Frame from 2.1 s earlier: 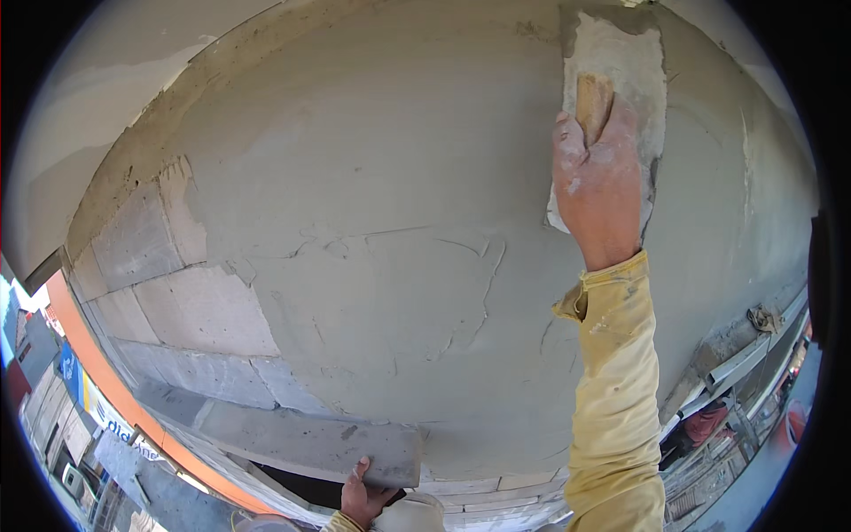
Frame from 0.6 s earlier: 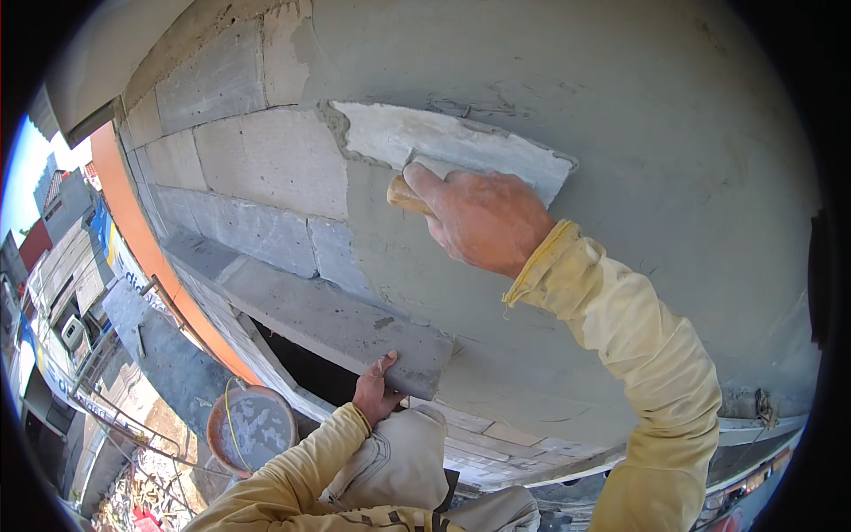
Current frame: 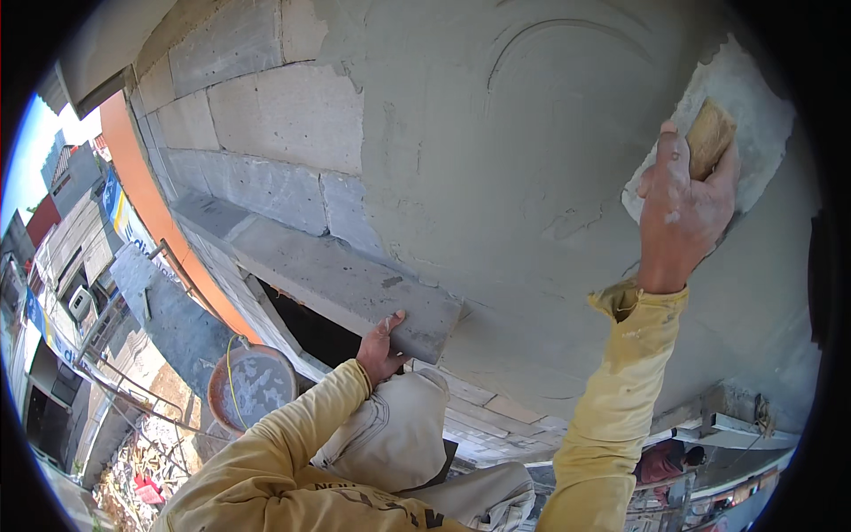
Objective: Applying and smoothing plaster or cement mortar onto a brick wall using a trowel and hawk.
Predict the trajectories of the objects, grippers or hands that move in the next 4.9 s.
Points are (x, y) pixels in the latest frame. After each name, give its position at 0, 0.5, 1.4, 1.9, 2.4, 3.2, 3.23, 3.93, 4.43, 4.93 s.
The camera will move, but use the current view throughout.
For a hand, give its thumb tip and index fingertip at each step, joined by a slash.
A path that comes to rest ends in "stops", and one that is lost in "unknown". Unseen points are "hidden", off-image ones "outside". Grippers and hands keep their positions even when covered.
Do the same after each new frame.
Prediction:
plastering trowel with wooden handle: (711, 144) (417, 222) (438, 255) (584, 124) (438, 275) (609, 206) (571, 218) (601, 207) (669, 269) (664, 342)
left hand: (399, 313)/(406, 314) (407, 315)/(415, 317) (407, 317)/(415, 319) (410, 335)/(408, 321) (407, 319)/(413, 322) (401, 314)/(409, 316) stops
right hand: (666, 129)/(687, 127) (401, 270)/(410, 237) (434, 301)/(423, 272) (537, 151)/(550, 94) (438, 317)/(425, 291) (577, 281)/(602, 237) (559, 305)/(571, 261) (578, 281)/(600, 236) (620, 305)/(649, 287) (610, 362)/(628, 358)

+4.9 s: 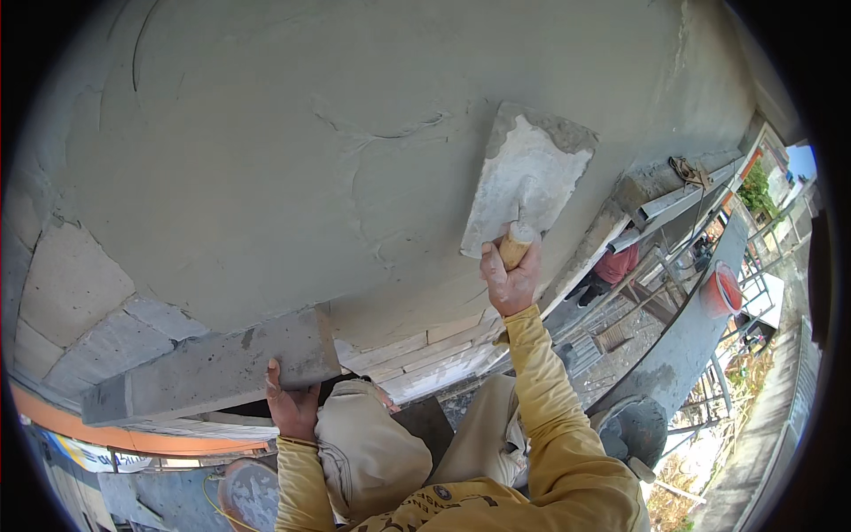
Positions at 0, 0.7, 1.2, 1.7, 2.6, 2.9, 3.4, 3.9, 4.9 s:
plastering trowel with wooden handle: (525, 186) (541, 81) (475, 182) (449, 151) (465, 290) (479, 279) (474, 336) (477, 333) (394, 166)
left hand: (272, 364)/(280, 350) (269, 366)/(278, 351) (267, 367)/(276, 351) (275, 368)/(276, 352) (260, 363)/(276, 350) (263, 369)/(275, 353) (266, 368)/(275, 355) (257, 366)/(271, 359) (253, 375)/(276, 395)
right hand: (483, 246)/(500, 229) (508, 145)/(536, 117) (471, 234)/(483, 219) (398, 235)/(420, 197) (456, 289)/(459, 293) (455, 302)/(466, 299) (463, 338)/(469, 339) (483, 340)/(482, 343) (416, 218)/(422, 224)

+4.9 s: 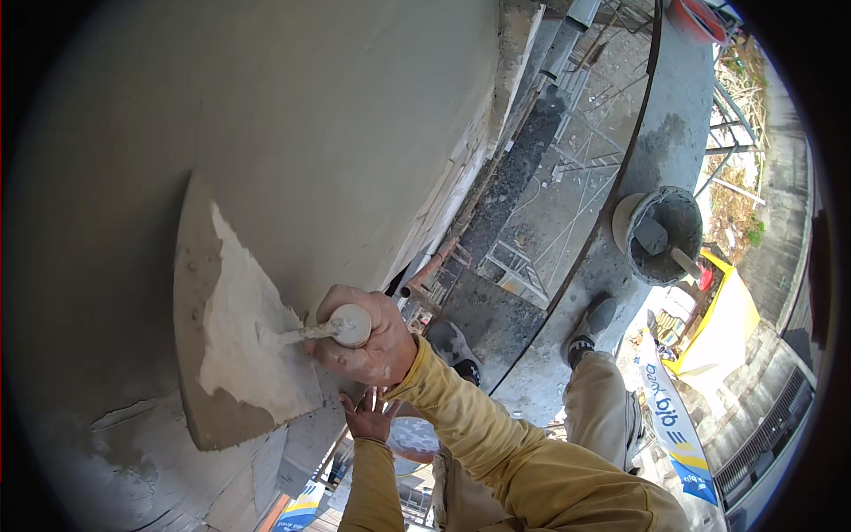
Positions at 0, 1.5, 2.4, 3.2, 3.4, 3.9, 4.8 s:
plastering trowel with wooden handle: (253, 326) (387, 274) (421, 264) (416, 265) (391, 282) (413, 223) (330, 292)
left hand: (338, 395)/(360, 381) (450, 457)/(438, 436) (459, 449)/(448, 429) (456, 455)/(443, 436) (456, 461)/(441, 437) (463, 454)/(448, 438) (449, 452)/(440, 435)
right hand: (316, 348)/(323, 331) (395, 273)/(402, 280) (424, 280)/(430, 289) (417, 272)/(423, 281) (404, 278)/(410, 285) (423, 225)/(430, 232) (361, 322)/(370, 312)

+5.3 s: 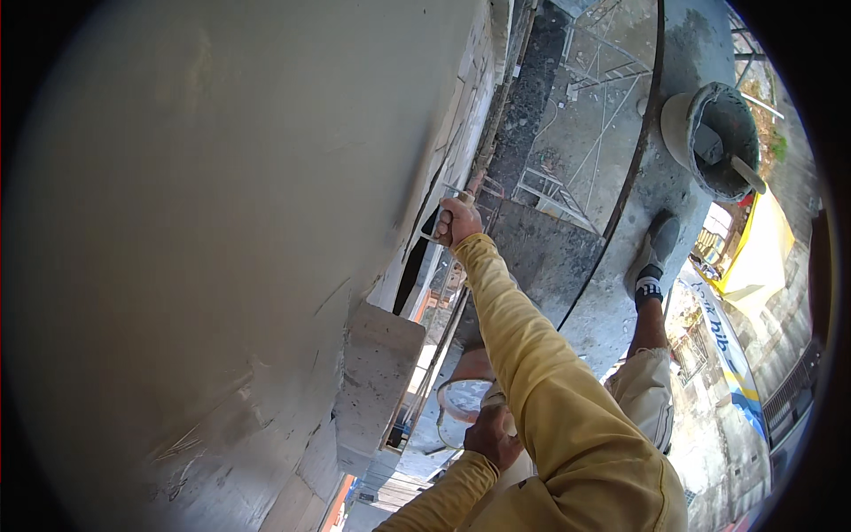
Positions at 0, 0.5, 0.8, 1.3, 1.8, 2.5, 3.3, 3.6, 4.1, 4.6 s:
plastering trowel with wooden handle: (428, 210) (415, 191) (436, 228) (436, 165) (436, 34) (345, 174) (420, 12) (441, 65) (420, 196) outside
left hand: (531, 428)/(509, 409) (525, 433)/(509, 415) (533, 433)/(512, 413) (533, 427)/(515, 412) (537, 416)/(517, 402) (522, 414)/(503, 397) (519, 418)/(499, 402) (537, 422)/(516, 408) (528, 424)/(507, 407) (534, 410)/(513, 396)
right hand: (443, 199)/(449, 204) (423, 205)/(434, 211) (446, 223)/(452, 229) (446, 166)/(457, 173) (455, 31)/(469, 41) (391, 224)/(408, 214) (423, 39)/(450, 43) (463, 70)/(464, 77) (430, 195)/(437, 201) outside

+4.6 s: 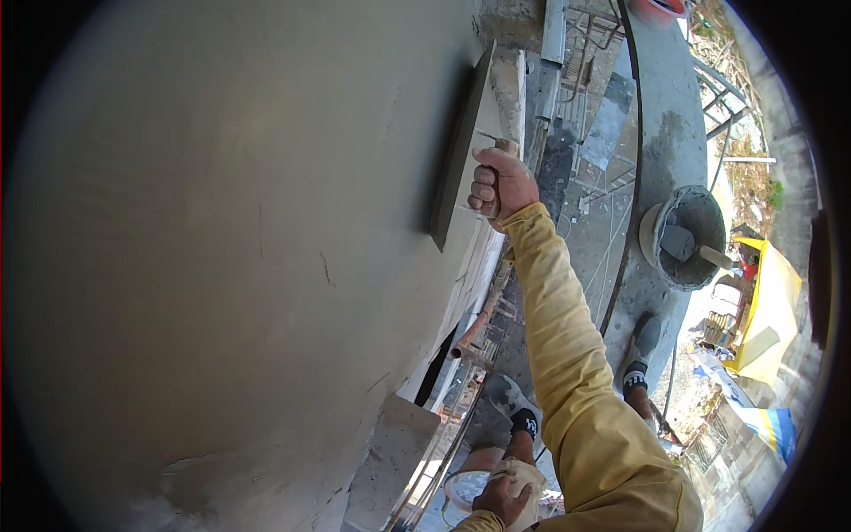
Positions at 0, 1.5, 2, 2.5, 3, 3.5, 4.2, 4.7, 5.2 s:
plastering trowel with wooden handle: (465, 149) (328, 320) (425, 270) (446, 347) (446, 329) (404, 349) (352, 413) outside (327, 486)
left hand: (530, 489)/(512, 480) (530, 499)/(519, 477) (522, 507)/(512, 485) (519, 502)/(503, 486) (527, 499)/(509, 487) (537, 492)/(520, 477) (541, 476)/(521, 469) (541, 478)/(521, 472) (533, 479)/(516, 469)
right hand: (480, 154)/(488, 163) (374, 373)/(392, 370) (435, 291)/(448, 292) (446, 346)/(448, 351) (451, 329)/(458, 337) (406, 377)/(420, 382) (357, 460)/(374, 454) outside/(322, 529) (368, 513)/(352, 497)

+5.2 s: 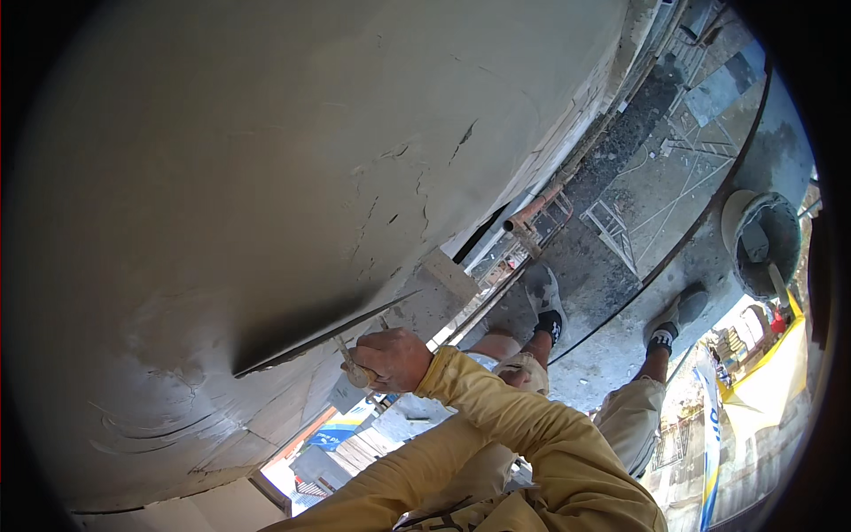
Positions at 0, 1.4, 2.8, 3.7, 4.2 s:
plastering trowel with wooden handle: (330, 339) (458, 165) (495, 182) (551, 108) (497, 210)
left hand: (532, 390)/(520, 371) (399, 332)/(403, 305) stops
right hand: (365, 378)/(353, 357) (472, 203)/(472, 186) (500, 225)/(506, 217) (531, 141)/(538, 137) (520, 225)/(514, 215)

